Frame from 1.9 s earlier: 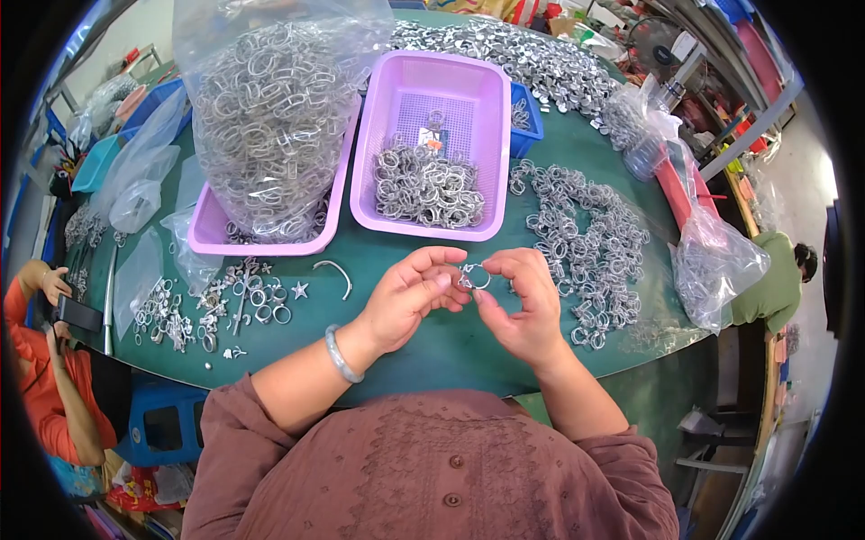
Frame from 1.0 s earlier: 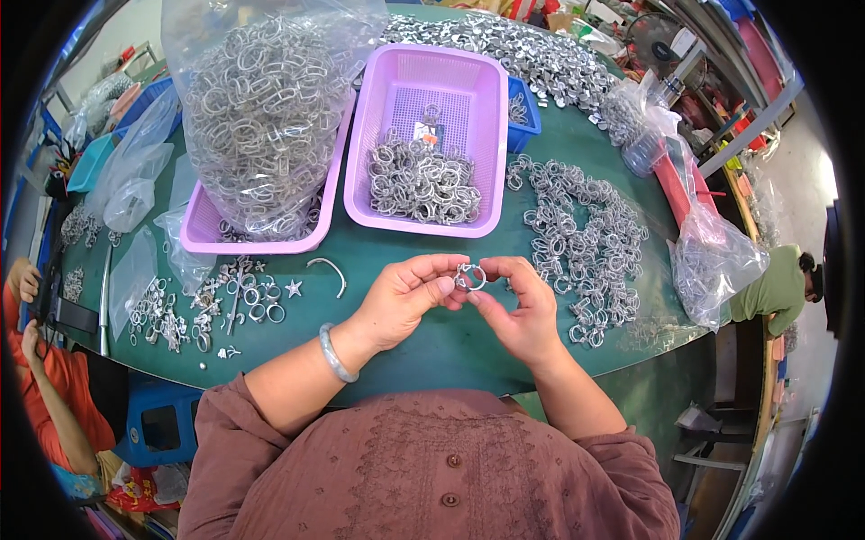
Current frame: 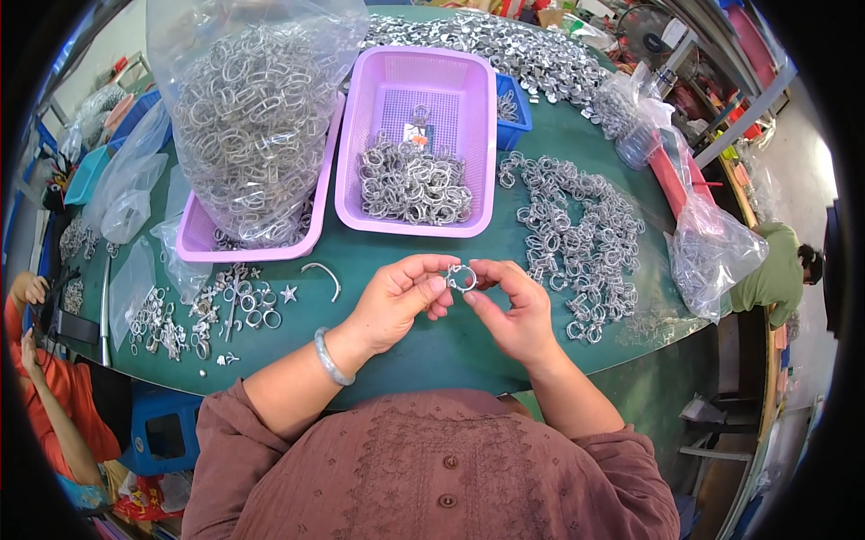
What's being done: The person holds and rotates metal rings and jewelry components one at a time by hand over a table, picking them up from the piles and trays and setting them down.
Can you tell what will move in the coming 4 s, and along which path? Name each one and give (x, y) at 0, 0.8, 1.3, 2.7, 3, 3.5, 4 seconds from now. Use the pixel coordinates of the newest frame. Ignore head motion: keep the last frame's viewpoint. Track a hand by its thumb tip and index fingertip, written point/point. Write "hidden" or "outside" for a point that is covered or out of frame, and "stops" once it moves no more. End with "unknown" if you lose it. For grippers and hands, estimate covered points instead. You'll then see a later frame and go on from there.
left hand: (440, 277)/(456, 262) (439, 280)/(457, 266) (442, 283)/(458, 261) (452, 302)/(455, 250) stops
right hand: (468, 297)/(474, 267) (470, 293)/(472, 267) (473, 293)/(475, 269) (471, 301)/(472, 275) (472, 301)/(474, 279) (470, 301)/(472, 277) (471, 301)/(476, 287)

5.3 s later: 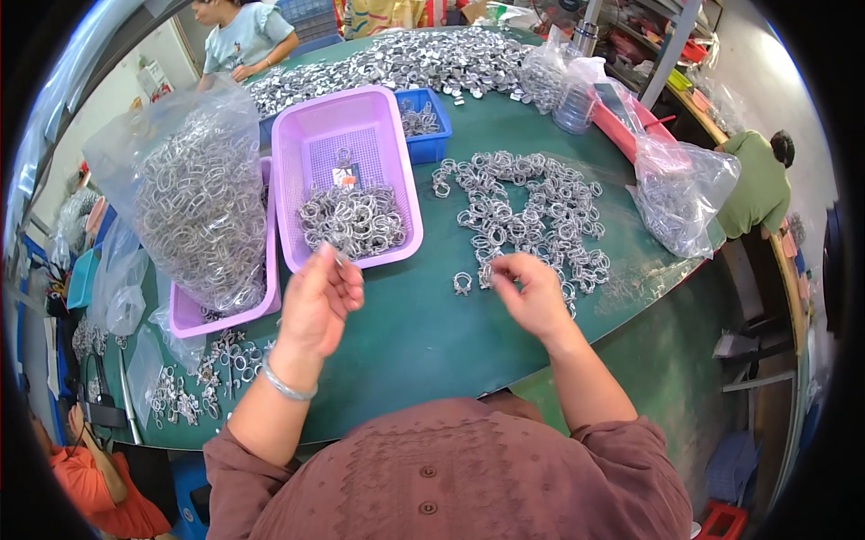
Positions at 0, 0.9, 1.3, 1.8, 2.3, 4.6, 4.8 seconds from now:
silver ring with star ornament: (488, 275) (505, 255) (415, 306) (380, 291) (385, 293) stops
left hand: (320, 244)/(344, 264) (398, 306)/(406, 294) (416, 324)/(416, 287) (375, 306)/(372, 264) (376, 305)/(379, 289) (377, 305)/(380, 279) unknown
right hand: (495, 280)/(495, 268) (511, 266)/(512, 258) (429, 321)/(429, 305) (391, 295)/(385, 279) (400, 297)/(399, 286) unknown

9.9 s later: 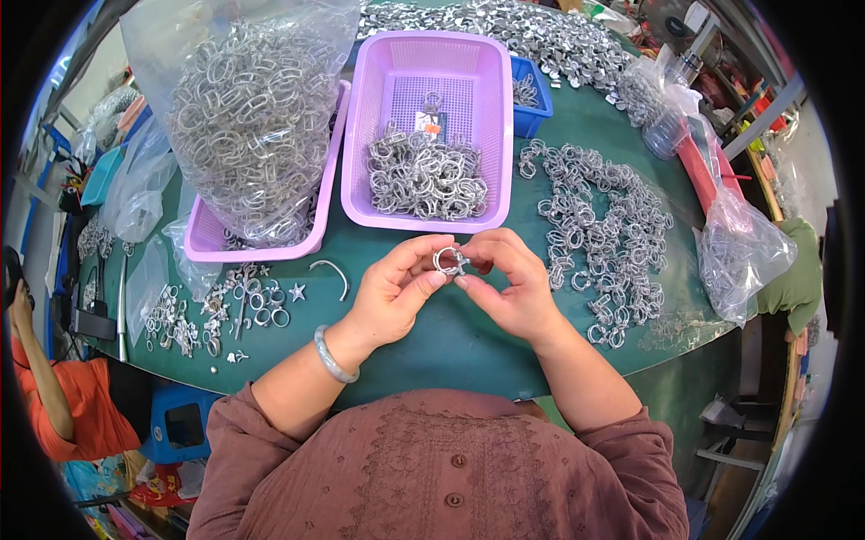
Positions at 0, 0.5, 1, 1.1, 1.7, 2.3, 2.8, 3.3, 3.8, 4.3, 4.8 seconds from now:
silver ring with star ornament: (450, 262) (451, 261) (451, 266) (448, 269) (447, 268) (447, 268) (448, 267) (450, 268) (453, 271) (454, 269) (406, 147)
left hand: (440, 276)/(448, 239) (441, 278)/(448, 238) (446, 286)/(444, 250) (448, 290)/(441, 257) unknown
right hand: (463, 280)/(466, 253) (464, 279)/(468, 253) (467, 276)/(465, 251) (467, 275)/(464, 251) (467, 275)/(462, 259) (468, 274)/(462, 261) (467, 275)/(463, 261) (468, 275)/(464, 261) (473, 276)/(468, 262) (473, 274)/(470, 257) (490, 250)/(490, 234)

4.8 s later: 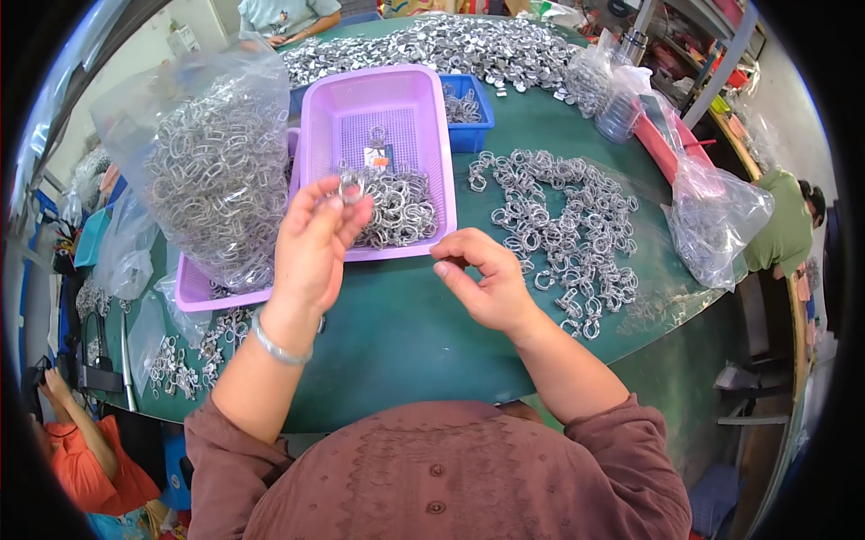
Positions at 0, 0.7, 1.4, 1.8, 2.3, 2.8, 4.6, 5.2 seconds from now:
silver ring with star ornament: hidden hidden hidden (559, 222) (551, 226) (427, 272) (407, 284) (408, 283)
left hand: (340, 198)/(341, 181) (377, 231)/(392, 186) (364, 169)/(363, 152) (403, 229)/(405, 204) (420, 308)/(422, 283) (419, 297)/(414, 265) (400, 294)/(394, 279) (397, 296)/(388, 270)
right hand: (442, 268)/(438, 253) (587, 245)/(588, 233) (553, 239)/(558, 230) (564, 233)/(569, 228) (560, 232)/(559, 214) (445, 281)/(436, 253) (417, 290)/(410, 276) (417, 293)/(414, 280)

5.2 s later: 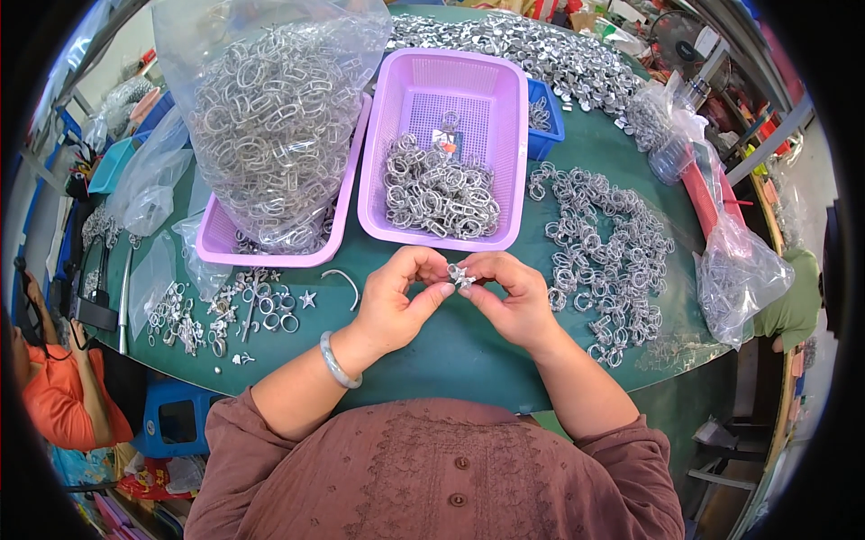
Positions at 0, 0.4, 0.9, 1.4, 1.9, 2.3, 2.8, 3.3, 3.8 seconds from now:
left hand: (445, 288)/(443, 260) (451, 294)/(455, 270) (451, 296)/(454, 269) (448, 295)/(453, 269) (454, 296)/(454, 259) (455, 299)/(457, 266) (458, 304)/(458, 274) (449, 295)/(454, 269) (445, 288)/(450, 262)
right hand: (466, 289)/(468, 275) (460, 297)/(468, 282) (461, 295)/(468, 282) (458, 296)/(469, 277) (461, 295)/(464, 266) (462, 296)/(464, 268) (462, 297)/(462, 269) (459, 296)/(463, 265) (461, 295)/(468, 258)

